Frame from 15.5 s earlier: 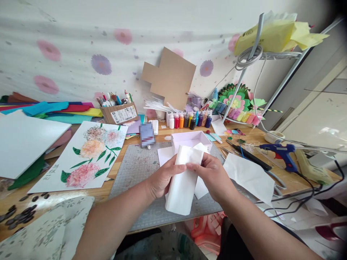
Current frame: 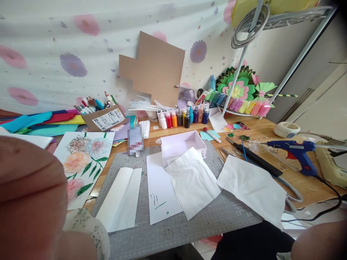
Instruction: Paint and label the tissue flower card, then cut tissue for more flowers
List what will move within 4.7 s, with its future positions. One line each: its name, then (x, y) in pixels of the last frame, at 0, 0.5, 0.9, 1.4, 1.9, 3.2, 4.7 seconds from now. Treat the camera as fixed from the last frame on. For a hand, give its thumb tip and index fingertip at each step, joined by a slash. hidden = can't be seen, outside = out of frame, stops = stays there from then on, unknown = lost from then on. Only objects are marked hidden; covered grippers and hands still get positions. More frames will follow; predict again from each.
wrinkled white tissue sheet: (192, 183) (192, 183) (192, 183) (197, 181) (179, 215) (170, 200) (177, 214)
wrinkled white tissue sheet: hidden hidden hidden hidden (187, 164) hidden (171, 217)

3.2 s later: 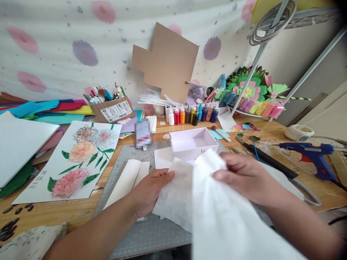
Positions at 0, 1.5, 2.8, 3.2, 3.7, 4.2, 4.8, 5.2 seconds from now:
wrinkled white tissue sheet: (176, 195) (184, 210) (185, 206) (185, 202) (192, 198) (189, 188) (187, 186) (187, 185)
wrinkled white tissue sheet: hidden (189, 209) (189, 204) (189, 200) (194, 196) (191, 187) (191, 184) (191, 183)
left hand: (177, 172)/(183, 176) (174, 171)/(180, 178) (172, 172)/(173, 184) (172, 168)/(172, 178) (180, 180)/(186, 178) (177, 172)/(181, 171) stops

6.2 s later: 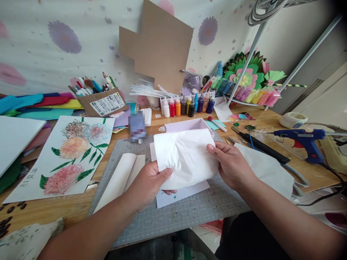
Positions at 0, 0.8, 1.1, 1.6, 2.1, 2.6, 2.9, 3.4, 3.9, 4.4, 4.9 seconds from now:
wrinkled white tissue sheet: (185, 160) (184, 164) (187, 169) (189, 175) (189, 209) (186, 200) (190, 202) (192, 207) (190, 211) (187, 214) (185, 207)
wrinkled white tissue sheet: (187, 158) (185, 163) (188, 167) (190, 174) (190, 207) (187, 199) (191, 201) (193, 205) (192, 210) (189, 213) (186, 205)
left hand: (177, 168)/(177, 172) (169, 161)/(174, 161) (166, 159)/(171, 155) (165, 162)/(169, 156) (185, 185)/(190, 187) (182, 171)/(181, 182) (183, 172)/(181, 180) (184, 176)/(186, 177) (189, 185)/(185, 187) (192, 180)/(186, 187) (184, 170)/(178, 182)
right hand: (205, 146)/(202, 149) (199, 155)/(200, 162) (198, 156)/(201, 163) (198, 161)/(198, 164) (194, 183)/(194, 186) (193, 168)/(188, 158) (192, 171)/(193, 166) (186, 171)/(186, 172) (181, 169)/(184, 171) (175, 168)/(180, 170) (241, 224)/(226, 186)

